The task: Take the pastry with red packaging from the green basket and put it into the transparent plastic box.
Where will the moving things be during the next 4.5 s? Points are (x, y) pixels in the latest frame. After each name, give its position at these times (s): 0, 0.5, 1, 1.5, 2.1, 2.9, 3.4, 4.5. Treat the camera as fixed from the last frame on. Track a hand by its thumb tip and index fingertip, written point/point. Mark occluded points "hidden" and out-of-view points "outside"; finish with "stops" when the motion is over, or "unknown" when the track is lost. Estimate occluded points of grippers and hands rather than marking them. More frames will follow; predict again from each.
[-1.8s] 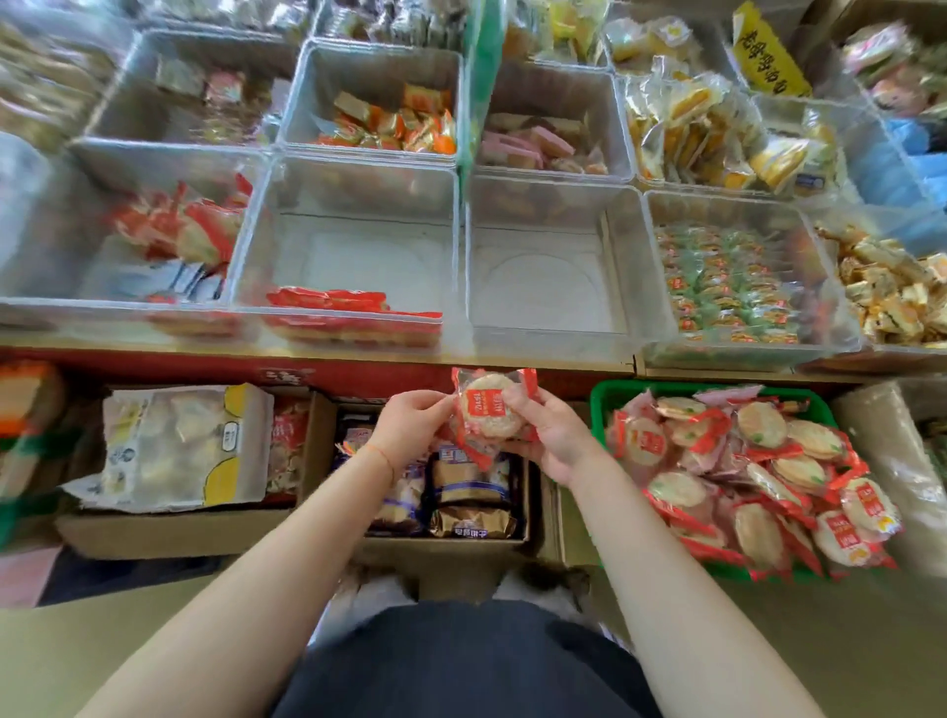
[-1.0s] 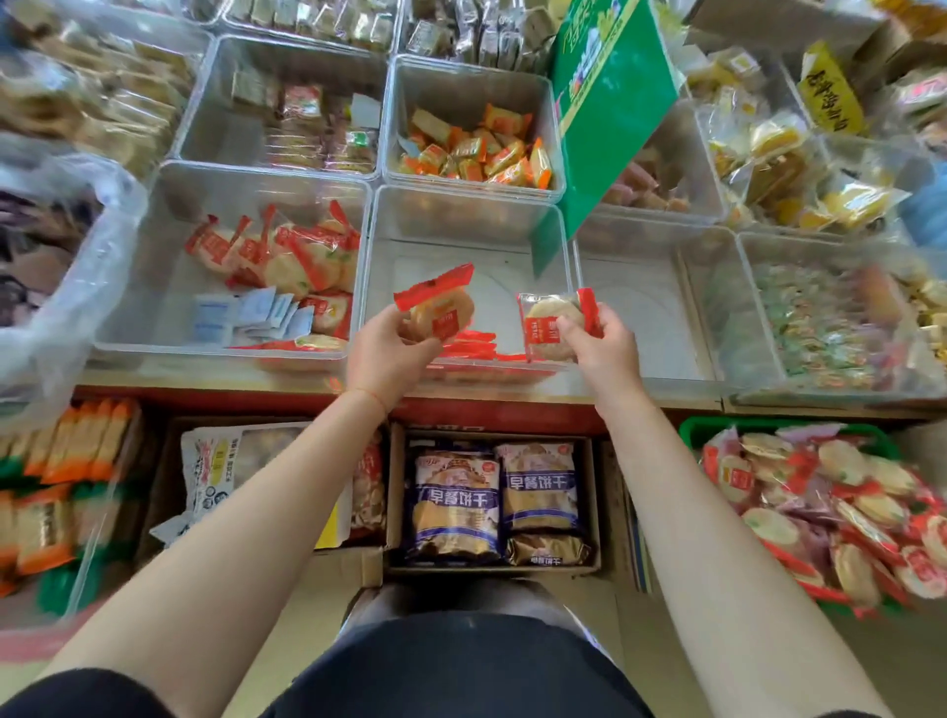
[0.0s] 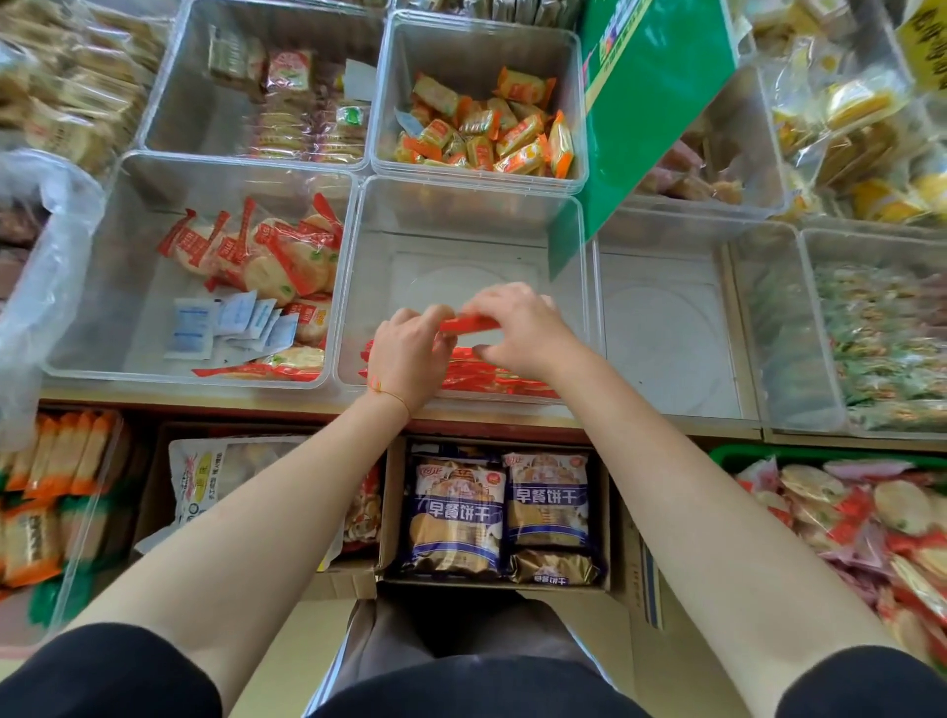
red-wrapped round pastry: (468, 324) (498, 352) (485, 358) (547, 380) hidden hidden hidden hidden
red-wrapped round pastry: (766, 516) (766, 516) (766, 516) (766, 516) (766, 516) (768, 513) (736, 514) (624, 492)
red-wrapped round pastry: (809, 483) (809, 483) (809, 483) (809, 483) (809, 483) (865, 508) (822, 494) (721, 566)
left hand: (444, 336)/(443, 324) (461, 340)/(450, 327) (459, 338)/(446, 335) (548, 424)/(536, 428) (778, 568)/(766, 563) (862, 555)/(832, 516) (806, 526)/(783, 527) (682, 544)/(668, 510)
right hand: (474, 340)/(458, 308) (526, 347)/(518, 346) (508, 355)/(507, 348) (604, 447)/(581, 447) (872, 537)/(858, 520) (909, 525)/(899, 525) (861, 523)/(844, 481) (703, 527)/(677, 525)

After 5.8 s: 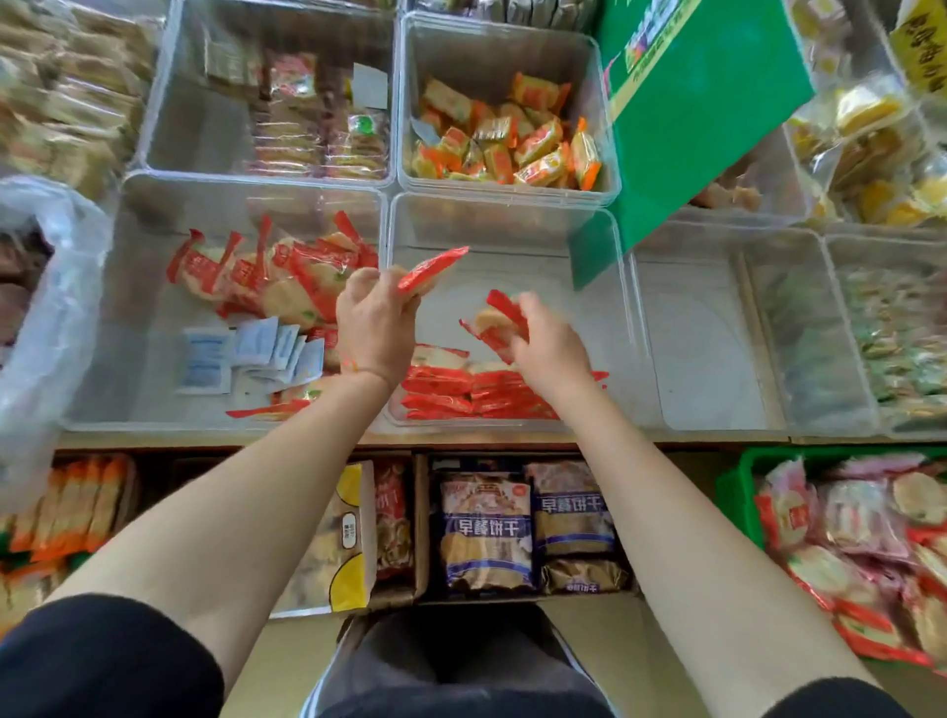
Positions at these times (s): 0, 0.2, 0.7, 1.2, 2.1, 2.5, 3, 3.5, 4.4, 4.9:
red-wrapped round pastry: (429, 272) (433, 271) (439, 276) (448, 289) (439, 322) (430, 315) (430, 353) (437, 352) hidden hidden
red-wrapped round pastry: (496, 326) (443, 349) (433, 360) (445, 333) hidden hidden hidden hidden hidden hidden
left hand: (414, 293)/(403, 287) (414, 293)/(404, 285) (415, 296)/(406, 287) (413, 303)/(410, 284) (394, 303)/(389, 257) (418, 313)/(391, 258) (396, 303)/(390, 256) (394, 306)/(390, 251) (783, 548)/(782, 546) (838, 585)/(834, 583)
right hand: (502, 326)/(510, 312) (463, 346)/(458, 337) (452, 354)/(437, 355) (453, 290)/(444, 275) (429, 350)/(455, 285) (434, 329)/(438, 318) (416, 358)/(416, 333) (435, 353)/(440, 331) (826, 547)/(806, 537) (841, 586)/(824, 567)

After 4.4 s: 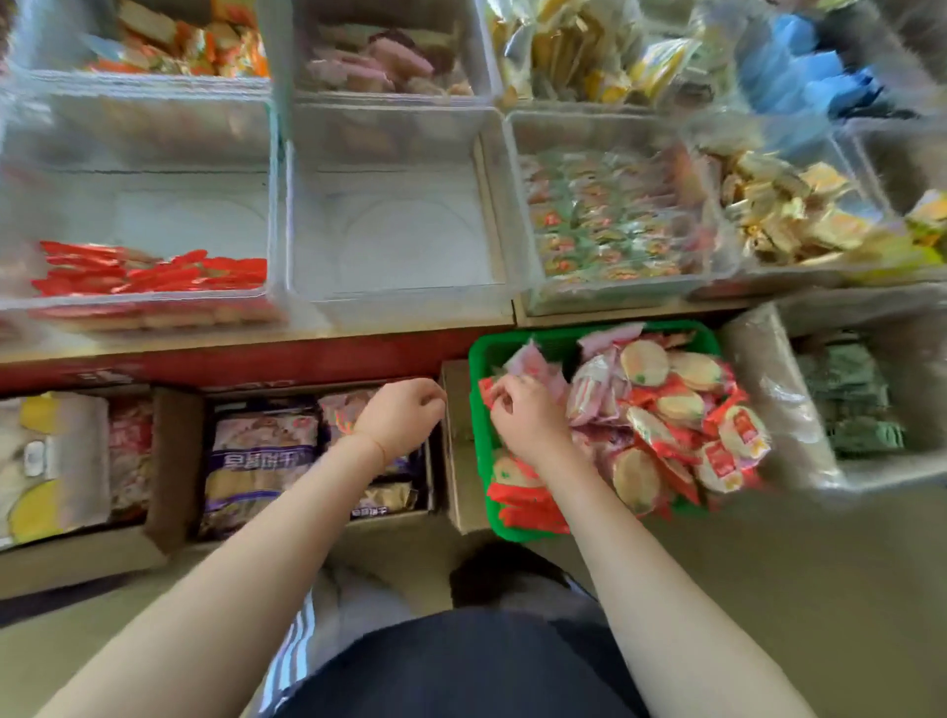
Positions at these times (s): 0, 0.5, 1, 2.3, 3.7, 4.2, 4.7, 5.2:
red-wrapped round pastry: hidden (530, 398) (550, 399) (165, 383) (68, 189) (45, 200) (171, 239) (167, 271)
red-wrapped round pastry: hidden hidden hidden (206, 357) (145, 259) (67, 230) (67, 230) hidden
left hand: (436, 403)/(448, 405) (519, 441)/(526, 443) (572, 397)/(558, 397) (147, 370)/(165, 365) (31, 205)/(20, 190) (37, 209)/(22, 182) (78, 228)/(96, 222) (123, 246)/(124, 256)
right hand: (499, 403)/(493, 400) (544, 448)/(536, 435) (618, 382)/(613, 394) (207, 363)/(237, 313) (146, 244)/(164, 257) (31, 180)/(22, 173) (191, 217)/(174, 214) (125, 228)/(171, 254)

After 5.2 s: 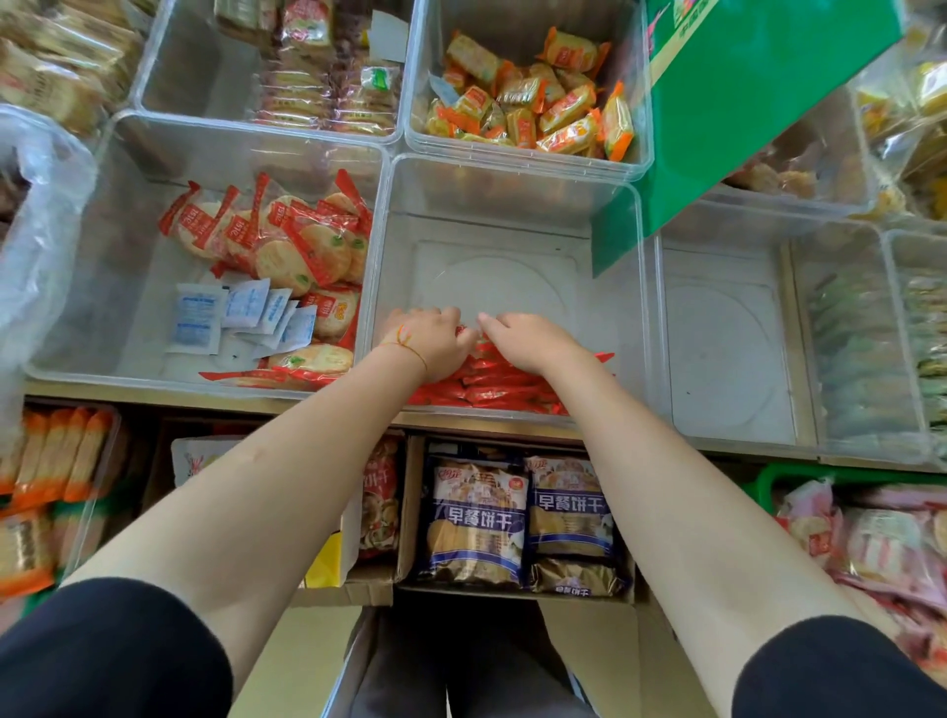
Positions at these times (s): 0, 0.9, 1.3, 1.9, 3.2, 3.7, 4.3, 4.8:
red-wrapped round pastry: (487, 348) (516, 341) (516, 341) hidden hidden hidden hidden hidden
red-wrapped round pastry: (811, 533) (811, 533) (811, 533) (800, 544) (779, 541) (534, 463) (533, 373) (522, 301)
red-wrapped round pastry: hidden hidden hidden outside outside (619, 540) (652, 435) (615, 313)
left hand: (468, 326)/(447, 325) (598, 461)/(582, 472) (767, 546)/(755, 543) (816, 556)/(801, 513) (831, 560)/(812, 546) (556, 509)/(536, 523) (517, 394)/(523, 390) (500, 328)/(495, 337)
right hand: (481, 311)/(490, 328) (633, 473)/(622, 498) (807, 550)/(790, 536) (939, 548)/(929, 515) (914, 532)/(837, 514) (607, 471)/(590, 454) (683, 407)/(632, 404) (618, 289)/(593, 280)

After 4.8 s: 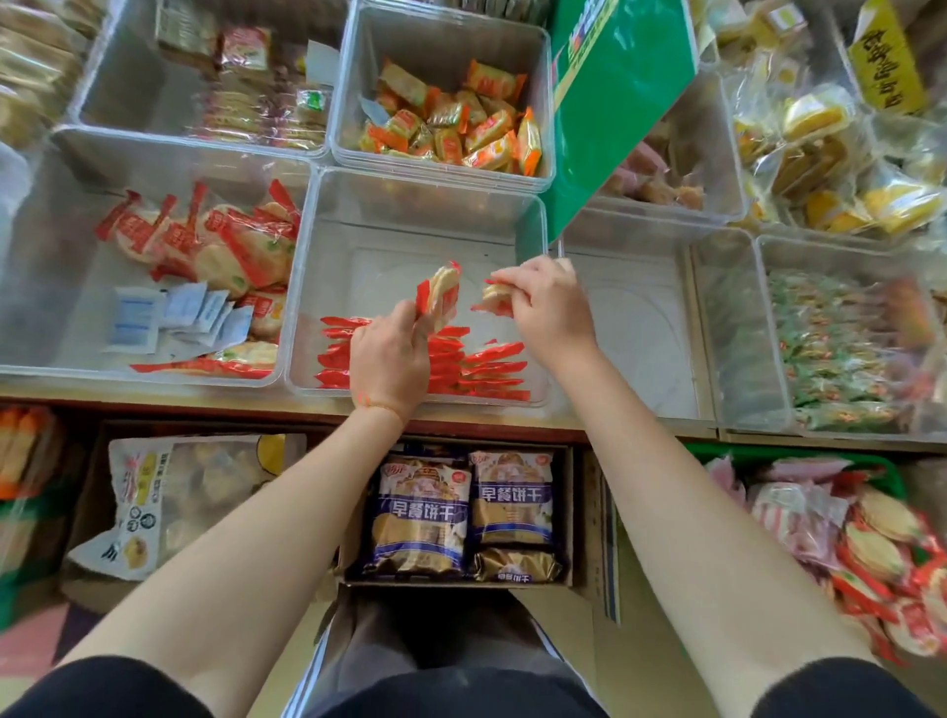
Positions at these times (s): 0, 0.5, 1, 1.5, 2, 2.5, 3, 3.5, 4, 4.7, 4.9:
red-wrapped round pastry: (440, 296) (431, 294) (435, 290) (484, 265) (475, 329) (473, 324) (497, 336) stops
red-wrapped round pastry: (497, 298) (477, 335) (480, 333) (480, 333) hidden hidden hidden hidden hidden hidden hidden
red-wrapped round pastry: hidden hidden hidden hidden hidden hidden hidden (690, 608) (746, 582) (726, 562) (645, 550)
red-wrapped round pastry: hidden hidden hidden hidden hidden hidden (804, 617) (798, 617) (922, 601) (883, 605) (766, 592)
left hand: (415, 319)/(411, 327) (418, 318)/(413, 329) (419, 318)/(415, 328) (455, 332)/(430, 303) (451, 336)/(428, 314) (447, 333)/(428, 329) (601, 460)/(594, 448) (760, 617)/(725, 584) (733, 564)/(732, 580) (706, 525)/(711, 525) (595, 507)/(605, 511)
right hand: (516, 283)/(496, 275) (488, 321)/(470, 325) (478, 316)/(469, 262) (507, 267)/(506, 269) (514, 319)/(498, 317) (495, 329)/(492, 334) (625, 501)/(610, 505) (753, 617)/(741, 566) (835, 550)/(816, 542) (772, 551)/(761, 521) (687, 540)/(683, 510)

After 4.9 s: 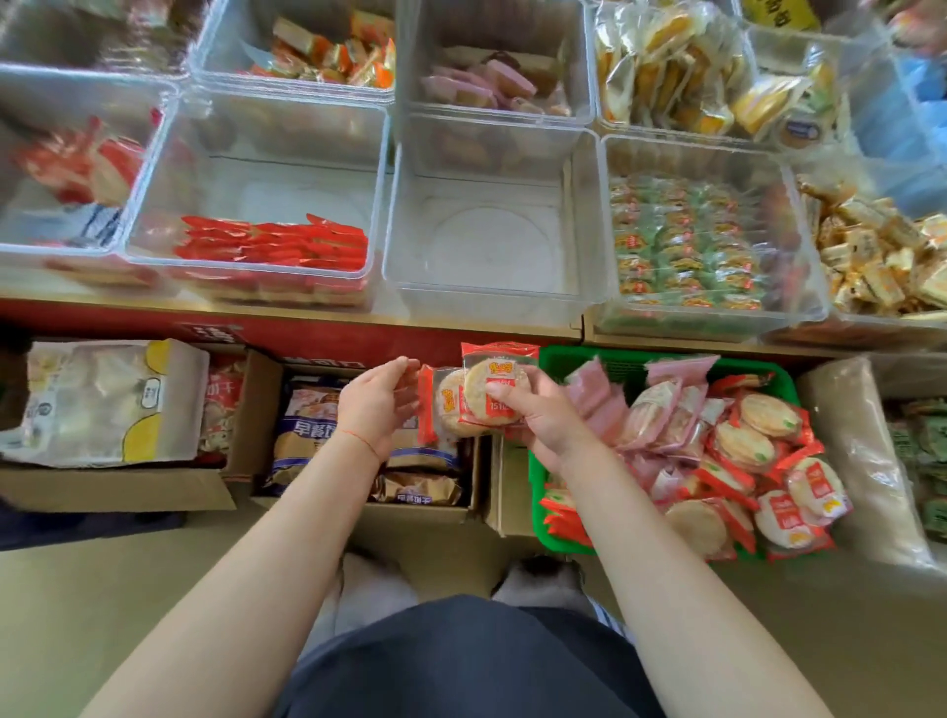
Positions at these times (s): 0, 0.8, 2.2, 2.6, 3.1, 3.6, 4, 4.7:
red-wrapped round pastry: (448, 400) (169, 166) (223, 202) (237, 209) stops
red-wrapped round pastry: (496, 388) (165, 205) hidden hidden hidden hidden hidden hidden
red-wrapped round pastry: (606, 481) (606, 481) (606, 481) (606, 481) (606, 481) (606, 481) (593, 482) (610, 443)
left hand: (405, 363)/(419, 370) (158, 183)/(174, 176) (180, 214)/(177, 170) (180, 215)/(178, 175) (175, 214)/(185, 194) (385, 375)/(398, 381) (549, 480)/(554, 480) (625, 462)/(609, 449)
right hand: (486, 387)/(497, 370) (255, 235)/(281, 230) (230, 201)/(235, 209) (206, 188)/(229, 205) (244, 221)/(237, 220) (446, 395)/(433, 401) (597, 490)/(604, 468) (632, 458)/(626, 443)

